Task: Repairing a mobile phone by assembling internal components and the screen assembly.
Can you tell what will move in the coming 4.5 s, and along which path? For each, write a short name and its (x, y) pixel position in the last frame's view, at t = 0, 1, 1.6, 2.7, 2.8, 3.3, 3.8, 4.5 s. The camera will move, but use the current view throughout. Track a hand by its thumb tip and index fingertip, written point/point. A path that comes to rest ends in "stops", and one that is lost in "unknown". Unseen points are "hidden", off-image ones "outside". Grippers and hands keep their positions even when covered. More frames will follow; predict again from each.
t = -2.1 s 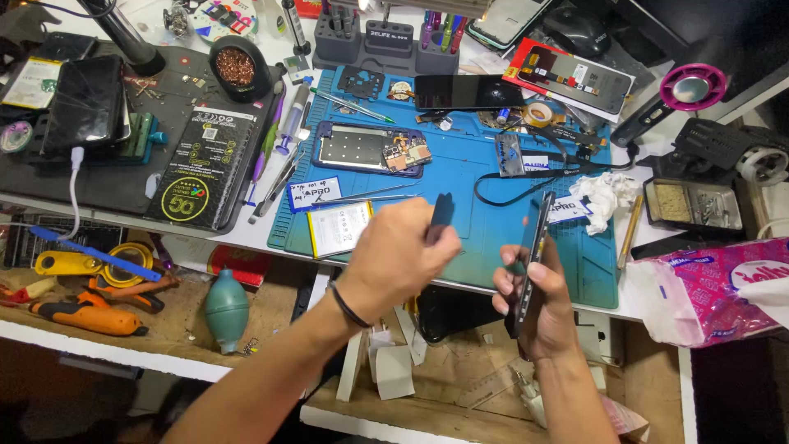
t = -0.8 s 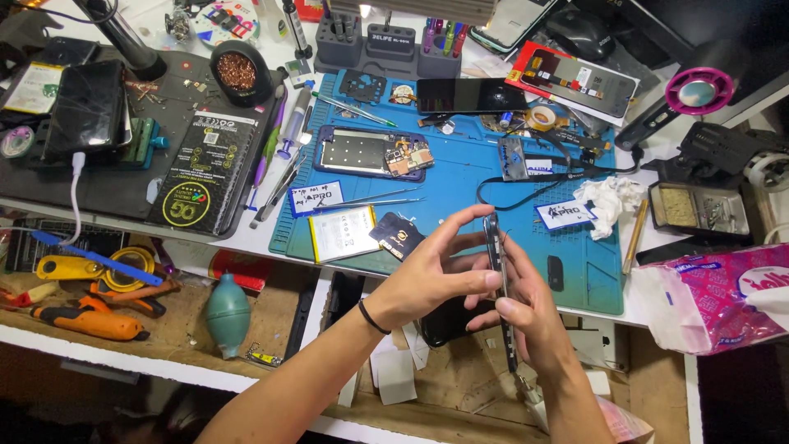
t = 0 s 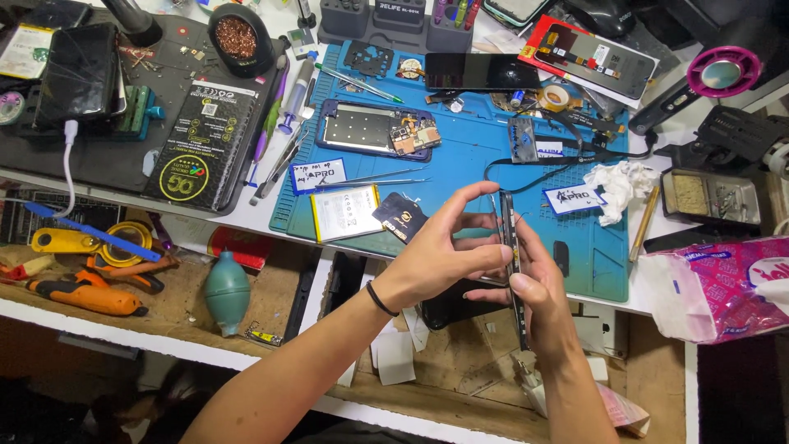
phone midframe with orange flex cable: (514, 270) (516, 269) (513, 269) (520, 242) (522, 242) (563, 252) (576, 253) (581, 252)
phone screen panel: (508, 270) (508, 269) (505, 269) (490, 233) (491, 233) (556, 247) (567, 247) (573, 247)
black pry card: (401, 216) (401, 216) (401, 216) (427, 222) (420, 222) (467, 249) (509, 301) (505, 264)
left hand: (514, 255)/(499, 186) (510, 256)/(504, 182) (502, 260)/(491, 177) (400, 226)/(406, 216) (394, 217)/(402, 209) (460, 262)/(460, 262) (502, 310)/(491, 309) (486, 307)/(497, 255)
right hand: (519, 281)/(505, 212) (513, 286)/(510, 210) (507, 287)/(516, 206) (497, 278)/(581, 210) (501, 278)/(584, 212) (553, 259)/(608, 220) (559, 264)/(624, 225) (566, 263)/(625, 224)

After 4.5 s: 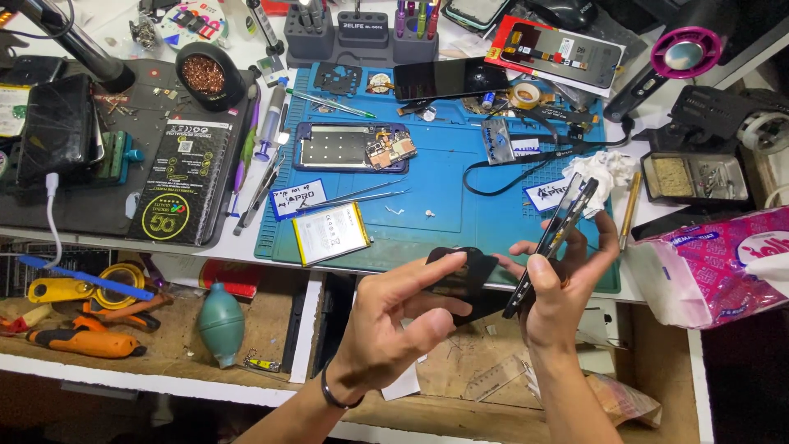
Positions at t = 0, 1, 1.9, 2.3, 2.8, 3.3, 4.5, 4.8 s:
phone midframe with orange flex cable: (552, 248) (550, 248) (548, 250) (548, 250) (546, 250) (550, 247) (540, 241) (539, 239)
phone screen panel: (544, 243) (541, 244) (540, 245) (539, 246) (539, 245) (540, 243) (522, 236) (520, 236)
black pry card: (460, 271) (479, 302) (479, 305) (478, 305) (477, 306) (483, 309) (484, 293) (475, 290)
left hand: (448, 316)/(460, 262) (496, 309)/(472, 320) (495, 308)/(470, 324) (492, 309)/(470, 323) (491, 309)/(467, 325) (496, 306)/(466, 326) (488, 302)/(462, 316) (494, 307)/(455, 318)
right hand: (538, 260)/(592, 215) (529, 261)/(591, 217) (528, 262)/(590, 218) (528, 262)/(590, 218) (526, 264)/(588, 219) (524, 266)/(588, 221) (512, 259)/(574, 222) (515, 258)/(576, 225)

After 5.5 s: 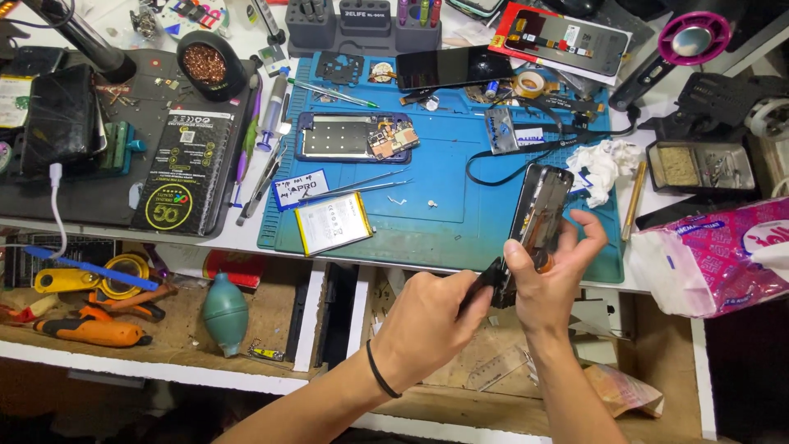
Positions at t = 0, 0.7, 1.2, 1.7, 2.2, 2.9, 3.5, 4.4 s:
phone midframe with orange flex cable: (538, 229) (542, 229) (538, 241) (495, 264) (478, 272) (473, 259) (487, 254) (521, 236)
phone screen panel: (519, 226) (526, 227) (531, 240) (483, 265) (461, 269) (450, 257) (447, 261) (430, 279)
black pry card: (485, 285) (482, 292) (373, 204) (358, 207) stops
left hand: (485, 291)/(459, 310) (488, 300)/(461, 316) (369, 225)/(370, 192) (480, 284)/(453, 215) (471, 284)/(470, 232) (462, 279)/(449, 220) (468, 288)/(438, 219) (457, 316)/(413, 242)
right hand: (513, 243)/(567, 220) (524, 240)/(570, 221) (535, 247)/(559, 210) (490, 275)/(517, 218) (472, 296)/(492, 229) (468, 301)/(496, 220) (483, 297)/(506, 214) (514, 287)/(534, 203)

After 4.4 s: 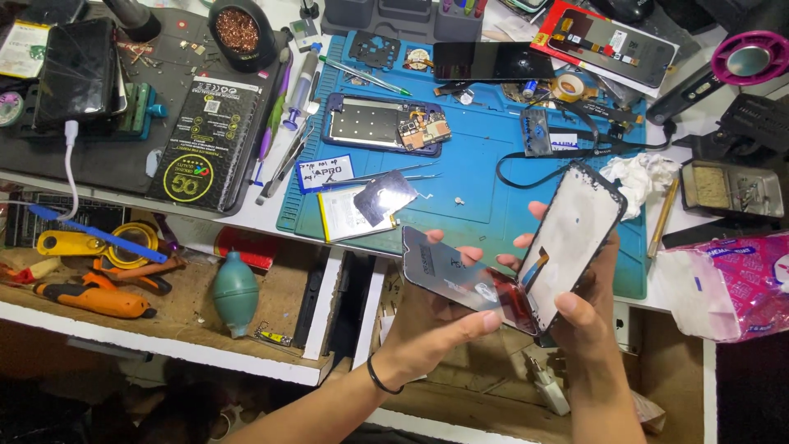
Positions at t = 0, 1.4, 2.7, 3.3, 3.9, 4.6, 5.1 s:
phone midframe with orange flex cable: (570, 244) (584, 249) (596, 247) (587, 249) (576, 249) (578, 252) (563, 232)
phone screen panel: (466, 279) (445, 267) (413, 248) (273, 170) (171, 143) (217, 148) (217, 148)
left hand: (493, 320)/(448, 239) (461, 293)/(426, 231) (391, 254)/(416, 208) (230, 154)/(299, 149) (189, 166)/(179, 117) (210, 138)/(180, 76) (538, 274)/(530, 250)
right hand: (561, 297)/(584, 211) (579, 294)/(594, 212) (595, 291)/(613, 210) (592, 280)/(605, 208) (579, 280)/(596, 207) (573, 286)/(603, 214) (533, 268)/(605, 219)

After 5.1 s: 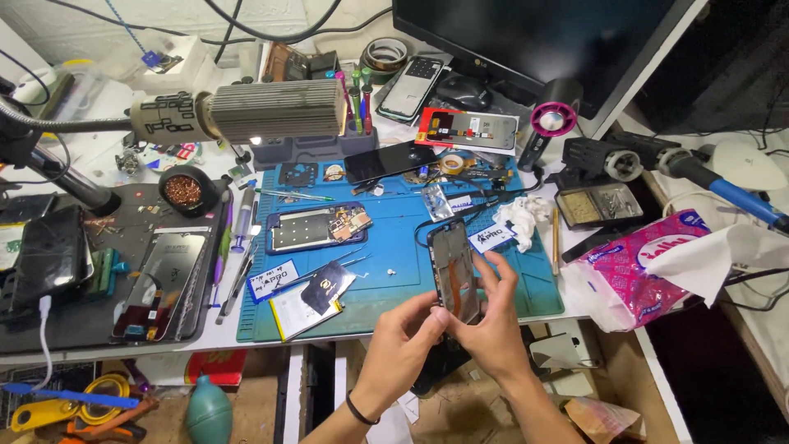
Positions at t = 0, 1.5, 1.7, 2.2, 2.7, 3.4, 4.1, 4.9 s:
phone midframe with orange flex cable: (455, 274) (493, 272) (494, 276) (506, 276) (499, 273) (495, 277) (495, 272) (524, 280)
left hand: (443, 313)/(441, 295) (440, 335)/(440, 277) (454, 332)/(444, 282) (453, 327)/(452, 302) (442, 316)/(441, 293) (442, 315)/(444, 293) (438, 306)/(440, 286) (455, 290)/(459, 274)
right hand: (438, 309)/(484, 256) (506, 274)/(469, 259) (509, 275)/(477, 253) (520, 281)/(486, 258) (492, 296)/(475, 259) (452, 311)/(461, 269) (466, 301)/(459, 272) (480, 295)/(481, 251)

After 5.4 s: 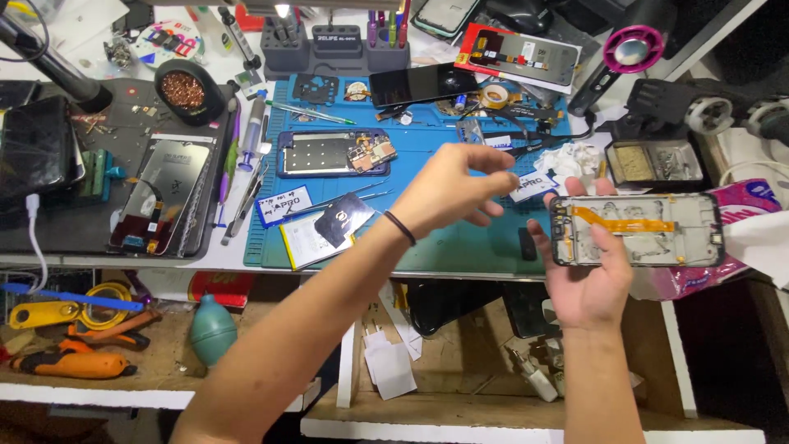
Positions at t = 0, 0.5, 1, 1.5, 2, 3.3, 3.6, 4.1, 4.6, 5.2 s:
phone midframe with orange flex cable: (636, 229) (616, 228) (611, 227) (608, 226) (607, 225) (603, 232) (597, 236) (589, 237) (602, 234) (617, 232)
left hand: (515, 180)/(513, 165) (381, 220)/(389, 207) (403, 233)/(413, 217) (404, 232)/(414, 213) (439, 285)/(453, 259) (432, 301)/(439, 287) (429, 301)/(437, 287) (427, 301)/(436, 287) (412, 298)/(415, 281) (398, 286)/(405, 275)
right hand: (593, 228)/(600, 183) (574, 231)/(577, 188) (568, 233)/(569, 188) (560, 234)/(562, 188) (562, 234)/(564, 188) (563, 252)/(553, 204) (557, 262)/(540, 215) (555, 265)/(535, 220) (570, 247)/(562, 203) (594, 244)/(590, 195)

